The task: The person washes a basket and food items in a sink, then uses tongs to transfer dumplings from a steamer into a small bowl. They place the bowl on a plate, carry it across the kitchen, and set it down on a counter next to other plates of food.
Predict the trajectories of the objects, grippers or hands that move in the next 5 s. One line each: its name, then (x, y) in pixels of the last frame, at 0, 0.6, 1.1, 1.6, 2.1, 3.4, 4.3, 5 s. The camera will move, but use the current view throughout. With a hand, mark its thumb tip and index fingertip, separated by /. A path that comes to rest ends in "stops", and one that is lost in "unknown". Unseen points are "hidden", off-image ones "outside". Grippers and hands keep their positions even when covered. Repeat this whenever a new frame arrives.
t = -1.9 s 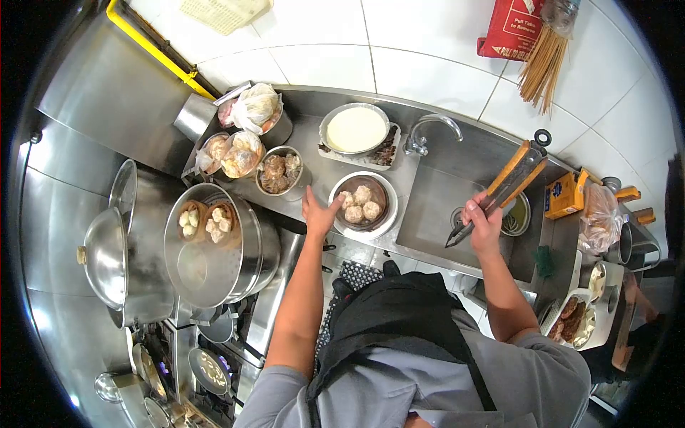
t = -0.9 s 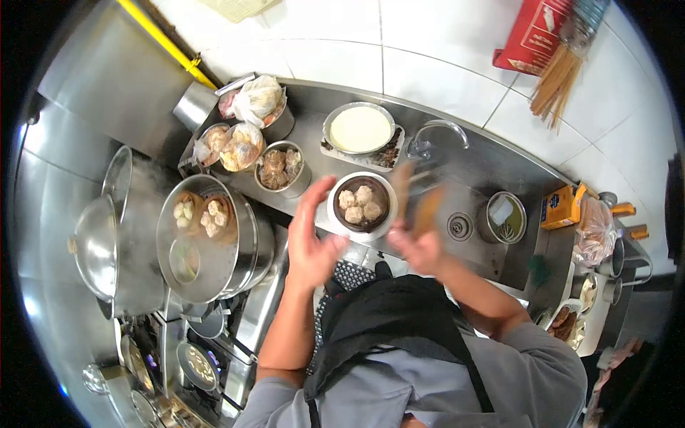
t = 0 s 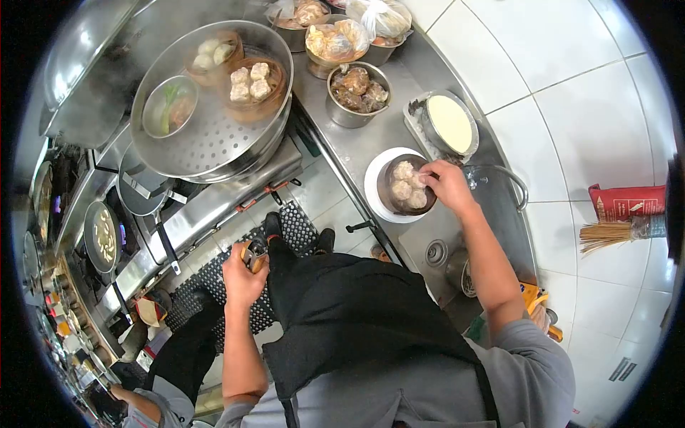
metal tongs with wooden grips: (254, 255) (256, 249) (327, 242) (521, 219) (530, 231) (422, 1) (207, 31) outside
dark steamer basket with four round dumplings: (408, 186) (408, 186) (408, 186) (408, 186) (411, 185) (235, 108) (212, 142) (210, 144)
left hand: (264, 259)/(251, 249) (268, 253)/(253, 242) (334, 244)/(314, 223) (311, 208)/(302, 195) (352, 228)/(345, 214) (154, 216)/(147, 205) (63, 159)/(58, 148) (64, 176)/(61, 167)
right hand: (426, 178)/(425, 171) (421, 185)/(423, 171) (358, 239)/(350, 217) (510, 211)/(505, 207) (511, 223)/(513, 218) outside/(353, 6) (180, 54)/(190, 60) outside

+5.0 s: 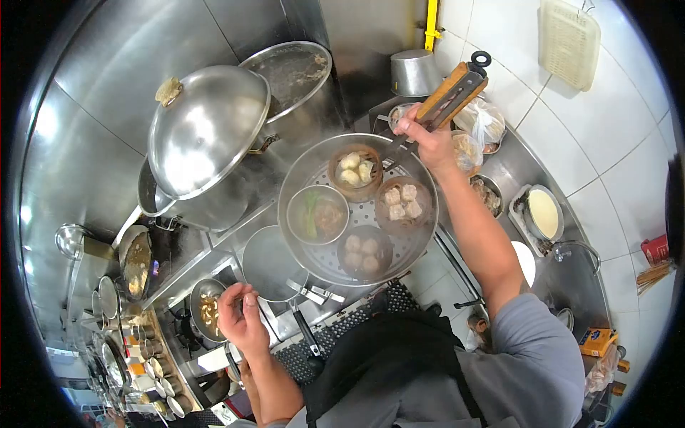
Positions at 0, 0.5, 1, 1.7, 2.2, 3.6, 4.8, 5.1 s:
metal tongs with wooden grips: (430, 116) (389, 108) (408, 93) (598, 281) (584, 286) (516, 372) (488, 319) (482, 308)
bamboo basket with three pale dumplings: (355, 171) (356, 170) (353, 163) (515, 268) stops
domed steel steamer lid: (207, 131) (207, 131) (207, 131) (207, 131) (207, 131) (370, 214) (357, 203) (357, 203)
left hand: (249, 295)/(239, 285) (252, 294)/(244, 286) (251, 301)/(243, 292) (262, 250)/(255, 239) (168, 89)/(158, 78) (371, 187)/(369, 165) (423, 299)/(421, 293) (500, 267)/(496, 259)
right hand: (403, 123)/(409, 118) (369, 119)/(377, 122) (386, 100)/(391, 112) (588, 263)/(589, 270) (579, 273)/(578, 278) (491, 384)/(514, 362) (498, 328)/(506, 320) (544, 278)/(542, 275)

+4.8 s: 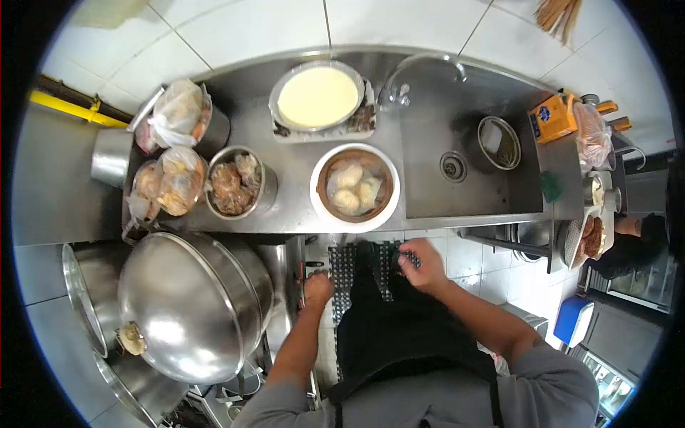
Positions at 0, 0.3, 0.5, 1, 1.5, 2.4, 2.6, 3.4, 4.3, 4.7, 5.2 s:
metal tongs with wooden grips: (376, 268) (364, 257) (364, 257) (364, 257) hidden hidden hidden hidden hidden hidden hidden
bamboo basket with three pale dumplings: (354, 186) (355, 186) (354, 186) (352, 192) (488, 241) (610, 338) (611, 342) (601, 375) (579, 407) (567, 422) outside
white plate: (354, 188) (354, 191) (355, 189) (350, 195) (492, 245) (607, 337) (608, 341) (601, 374) (578, 406) (567, 421) outside
left hand: (326, 281)/(321, 277) (326, 211)/(314, 209) (326, 208)/(310, 208) (320, 218)/(315, 210) (457, 260)/(459, 242) (612, 328)/(615, 326) (614, 331)/(616, 330) (608, 364)/(608, 365) (586, 400)/(584, 402) (573, 416)/(572, 417) (565, 425)/(563, 423)
right hand: (401, 260)/(402, 244) (388, 164)/(391, 154) (383, 164)/(384, 156) (385, 167)/(379, 161) (533, 267)/(531, 263) outside outside outside (540, 402)/(536, 401) outside/(560, 425) outside

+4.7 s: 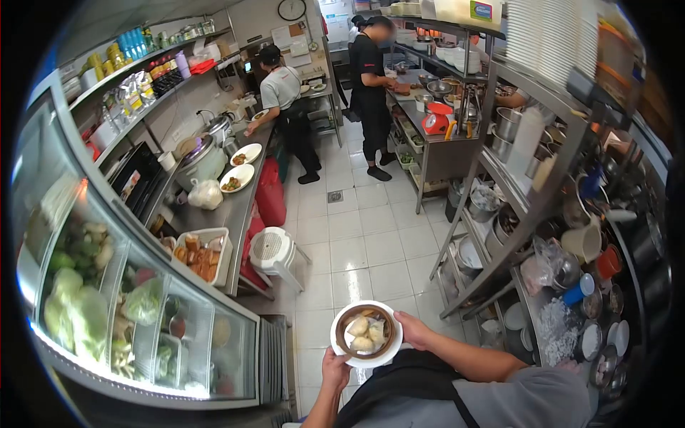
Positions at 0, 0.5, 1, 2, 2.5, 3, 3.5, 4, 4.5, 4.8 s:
bamboo basket with three pale dumplings: (365, 332) (325, 199) (292, 136) (264, 136) (257, 133) hidden hidden hidden hidden hidden
white plate: (366, 334) (325, 202) (292, 140) (265, 138) (258, 134) hidden hidden hidden hidden hidden
left hand: (349, 354)/(343, 345) (292, 257)/(293, 258) (285, 291)/(280, 298) (331, 197)/(331, 206) (358, 199)/(363, 204) (367, 255)/(371, 264) (423, 276)/(426, 273) (446, 344)/(447, 337) (543, 420)/(547, 412) (578, 383)/(581, 369)
right hand: (395, 315)/(385, 319) (347, 189)/(342, 193) (307, 132)/(303, 134) (273, 135)/(273, 136) (295, 168)/(295, 167) (290, 200)/(290, 202) (279, 326)/(279, 327) outside outside outside

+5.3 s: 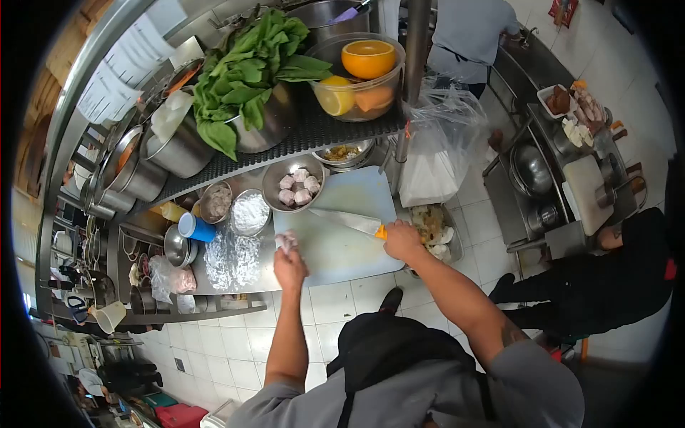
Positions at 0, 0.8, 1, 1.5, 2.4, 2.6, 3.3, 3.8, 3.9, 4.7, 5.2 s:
pink cloth: (286, 243) (369, 208) (451, 258) (426, 285) (328, 241) (427, 269) (285, 244) (305, 246) (305, 246) hidden hidden
knife with orange handle: (359, 223) (519, 295) (515, 279) (479, 304) (433, 246) (436, 237) (364, 218) (387, 226) (387, 226) (387, 226) hidden
left hand: (291, 249)/(289, 250) (400, 217)/(391, 208) (452, 258)/(452, 257) (431, 287)/(421, 280) (345, 247)/(331, 240) (408, 276)/(405, 261) (290, 257)/(273, 249) (474, 243)/(474, 234) (513, 213)/(513, 204) (459, 204)/(455, 207) (449, 120)/(444, 124)
right hand: (394, 242)/(395, 232) (523, 333)/(525, 326) (519, 311)/(520, 303) (498, 318)/(498, 308) (459, 282)/(464, 272) (454, 272)/(460, 263) (388, 253)/(395, 242) (515, 279)/(515, 275) (520, 266)/(520, 264) (519, 155)/(516, 155) (519, 100)/(517, 102)

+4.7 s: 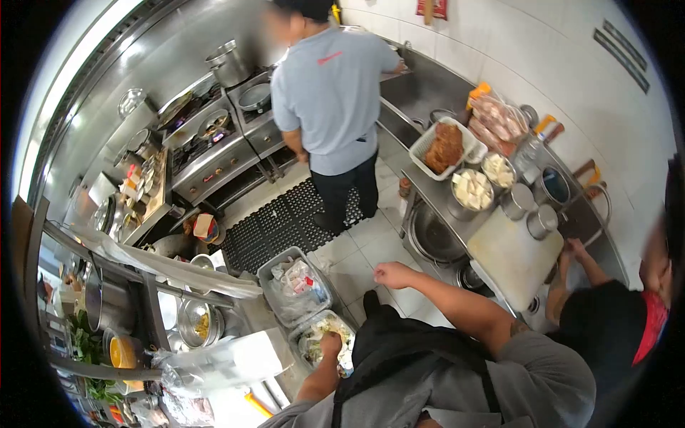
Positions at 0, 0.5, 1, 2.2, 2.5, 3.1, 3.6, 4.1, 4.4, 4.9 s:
metal tongs with wooden grips: hidden hidden hidden (348, 110) (337, 97) (283, 43) (303, 33) (299, 18) (297, 29) (292, 20)
domed steel steamer lid: (290, 56) (290, 56) (290, 56) (290, 56) (290, 56) (290, 56) (292, 54) (264, 24) (249, 30) (242, 36)
left hand: (336, 333)/(335, 334) (302, 242)/(301, 245) (259, 220)/(260, 223) (230, 83)/(232, 89) (254, 73)/(258, 73) (280, 45)/(283, 39) (285, 34)/(289, 30) (260, 6)/(262, 2) (246, 10)/(246, 8) (239, 15)/(239, 13)
right hand: (378, 279)/(378, 275) (362, 201)/(363, 202) (275, 148)/(277, 149) (355, 99)/(360, 104) (342, 91)/(346, 94) (278, 51)/(285, 44) (296, 38)/(301, 35) (291, 23)/(293, 22) (289, 34)/(291, 35) (286, 24)/(287, 26)

